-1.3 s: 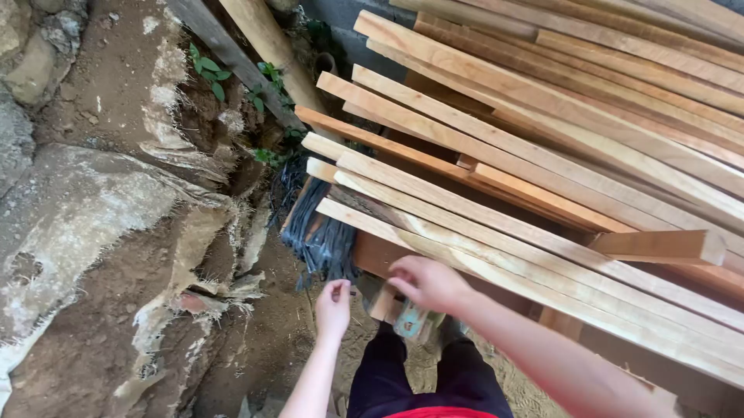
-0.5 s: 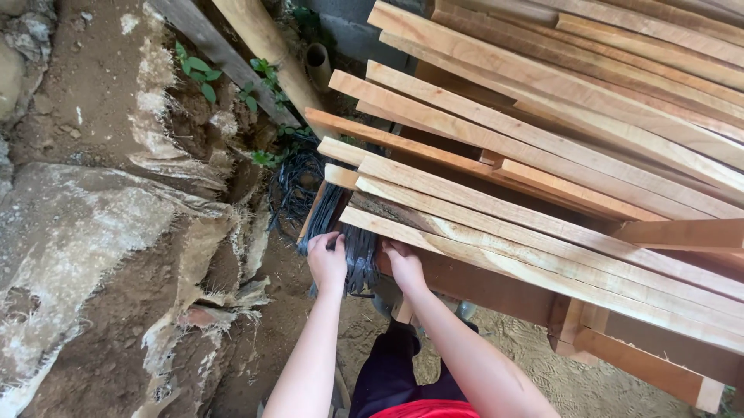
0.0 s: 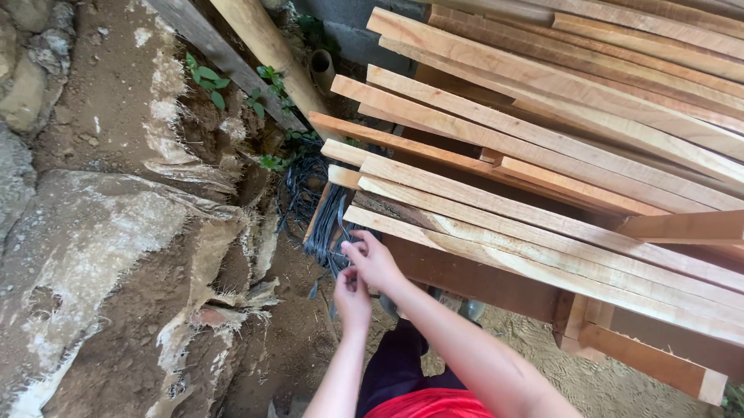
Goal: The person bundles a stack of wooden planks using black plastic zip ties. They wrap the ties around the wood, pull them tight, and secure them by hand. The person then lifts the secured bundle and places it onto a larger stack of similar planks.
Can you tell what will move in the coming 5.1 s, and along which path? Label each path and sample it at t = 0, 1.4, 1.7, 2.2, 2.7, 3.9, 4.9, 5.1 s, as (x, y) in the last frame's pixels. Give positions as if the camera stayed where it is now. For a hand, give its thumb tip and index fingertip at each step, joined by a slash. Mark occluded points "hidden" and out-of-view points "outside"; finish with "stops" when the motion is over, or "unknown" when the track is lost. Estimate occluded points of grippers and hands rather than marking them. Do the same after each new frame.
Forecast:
black plastic tie strip: (345, 258) (564, 231) (574, 225) (601, 271) (579, 276) (564, 296) (548, 233) (544, 209)
left hand: (363, 270)/(362, 270) (494, 265)/(483, 265) (490, 260)/(481, 267) (479, 271)/(485, 260) (472, 283)/(481, 260) (515, 312)/(506, 298) (523, 332)/(511, 315) (536, 337)/(524, 317)
right hand: (345, 245)/(351, 234) (533, 213)/(526, 215) (547, 212)/(539, 204) (531, 210)/(524, 219) (525, 199)/(523, 197) (589, 266)/(577, 251) (576, 226)/(567, 217) (557, 216)/(548, 210)

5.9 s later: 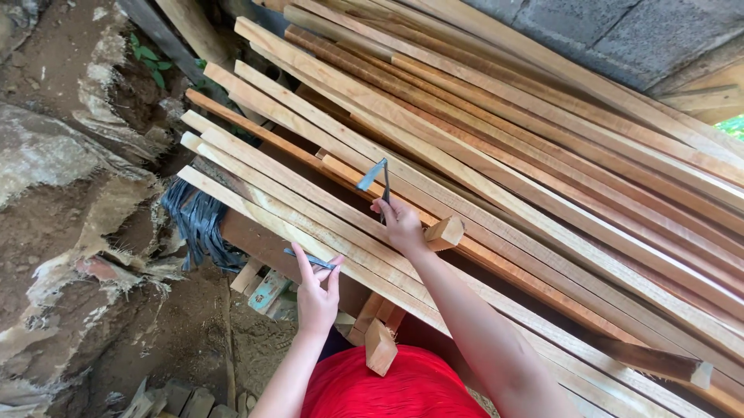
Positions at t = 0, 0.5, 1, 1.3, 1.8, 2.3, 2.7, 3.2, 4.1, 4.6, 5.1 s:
black plastic tie strip: (385, 204) (354, 207) (346, 209) (380, 196) (368, 197) (351, 198) (369, 193) (345, 206) (342, 191) (372, 192) (351, 219)
left hand: (336, 268)/(290, 243) (352, 226)/(354, 217) (353, 214)/(357, 209) (346, 213)/(348, 212) (339, 239)/(341, 233) (345, 203)/(346, 197) (348, 231)/(348, 227) (358, 217)/(361, 212) (375, 198)/(374, 198) (379, 209)/(380, 207) (377, 184)/(372, 188)
right hand: (380, 201)/(376, 204) (352, 194)/(343, 195) (363, 221)/(355, 211) (373, 204)/(368, 203) (368, 199)/(362, 198) (356, 194)/(351, 199) (395, 151)/(383, 164) (344, 182)/(331, 183) (360, 223)/(359, 225) (372, 196)/(365, 193) (364, 208)/(357, 209)

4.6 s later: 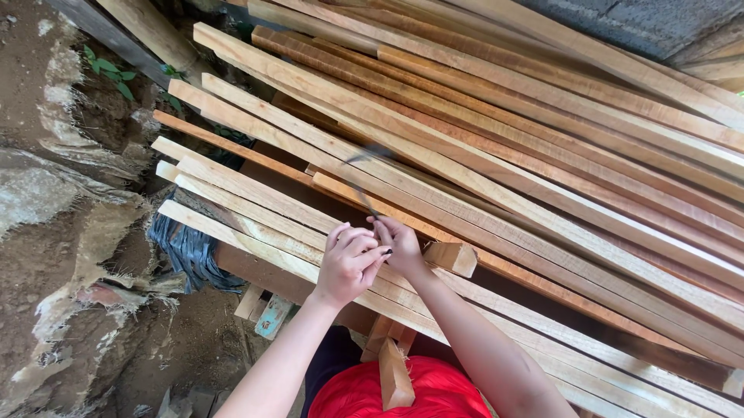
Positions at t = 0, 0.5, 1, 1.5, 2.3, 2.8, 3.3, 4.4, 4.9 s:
black plastic tie strip: (374, 226) (357, 256) (363, 250) (358, 253) (360, 256) (365, 239) (367, 239) (364, 250) (362, 252)
left hand: (384, 255)/(384, 251) (379, 218)/(375, 221) (372, 253)/(364, 254) (367, 255)/(362, 264) (365, 256)/(357, 258) (365, 229)/(354, 242) (364, 236)/(351, 253) (356, 260)/(348, 274) (347, 256)/(345, 261)
right hand: (376, 224)/(369, 222) (369, 239)/(362, 240) (374, 226)/(372, 230) (373, 258)/(365, 245) (367, 261)/(362, 254) (374, 221)/(371, 220) (376, 222)/(380, 234) (373, 230)/(381, 236) (377, 228)/(381, 238)

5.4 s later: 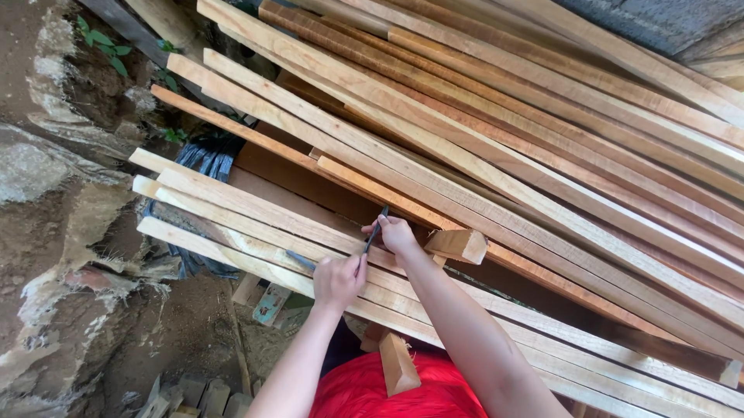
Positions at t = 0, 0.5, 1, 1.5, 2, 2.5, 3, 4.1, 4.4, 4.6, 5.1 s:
black plastic tie strip: (366, 246) (365, 258) (362, 259) (363, 246) (358, 252) (359, 252) (352, 253) (350, 261) (356, 244) (351, 246) (350, 253)
left hand: (363, 256)/(355, 274) (361, 263)/(352, 283) (358, 271)/(349, 287) (357, 249)/(354, 243) (350, 253)/(357, 246) (355, 257)/(356, 256) (349, 268)/(326, 246) (362, 270)/(335, 250) (354, 246)/(351, 234) (353, 243)/(351, 240) (352, 245)/(358, 247)
right hand: (380, 216)/(372, 227) (381, 229)/(375, 231) (376, 223)/(369, 229) (373, 228)/(372, 239) (378, 226)/(370, 239) (366, 220)/(361, 230) stops

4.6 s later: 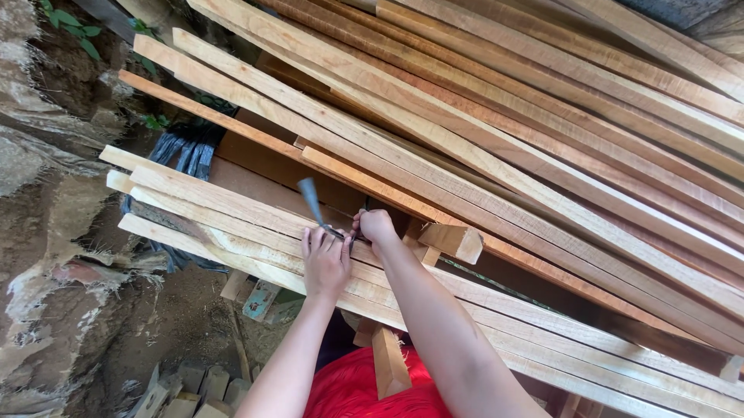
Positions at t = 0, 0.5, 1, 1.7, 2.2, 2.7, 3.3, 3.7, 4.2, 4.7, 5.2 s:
black plastic tie strip: (348, 240) (347, 249) (353, 241) (354, 237) (354, 240) (353, 246) (355, 246) (352, 244) (355, 233) (358, 252) (363, 253)
left hand: (348, 240)/(347, 237) (347, 245)/(354, 245) (355, 257)/(352, 258) (355, 250)/(353, 254) (354, 251)/(355, 252) (355, 265)/(354, 259) (355, 261)/(355, 259) (353, 250)/(355, 256) (360, 225)/(361, 243) (362, 269)/(360, 266) (362, 265)/(362, 262)
right hand: (361, 211)/(355, 220) (362, 210)/(356, 220) (356, 219)/(354, 228) (362, 220)/(361, 233) (361, 238)/(360, 240) (366, 216)/(365, 229) (360, 214)/(357, 225) (364, 218)/(359, 224) (358, 222)/(357, 230) (360, 220)/(357, 227) (364, 215)/(358, 225)

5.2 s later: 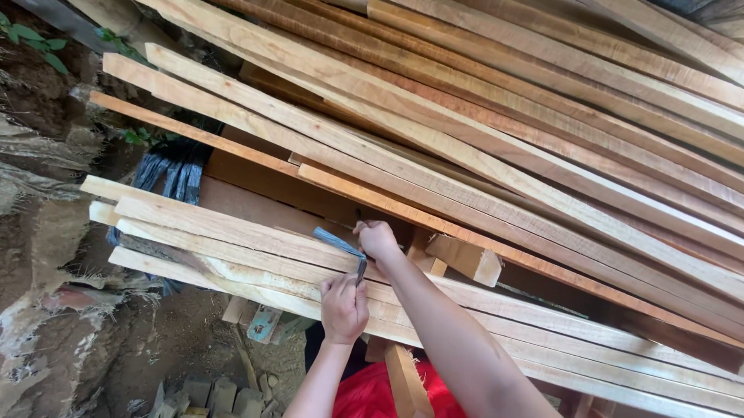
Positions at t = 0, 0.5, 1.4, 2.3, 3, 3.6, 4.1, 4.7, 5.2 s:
black plastic tie strip: (362, 267) (363, 262) (362, 263) (358, 253) (356, 260) (352, 261) (353, 249) stops
left hand: (363, 284)/(362, 280) (364, 283)/(362, 280) (363, 279)/(362, 278) (361, 271)/(360, 274) (357, 279)/(358, 278) (348, 266)/(356, 276) (355, 216)/(354, 220) (345, 257)/(341, 257) (350, 246)/(346, 246)
right hand: (358, 225)/(353, 236) (365, 250)/(362, 251) (366, 225)/(363, 239) (353, 226)/(351, 233) (355, 229)/(353, 238) (361, 220)/(356, 232) (350, 240)/(351, 248) (355, 233)/(354, 242) (357, 251)/(355, 242)

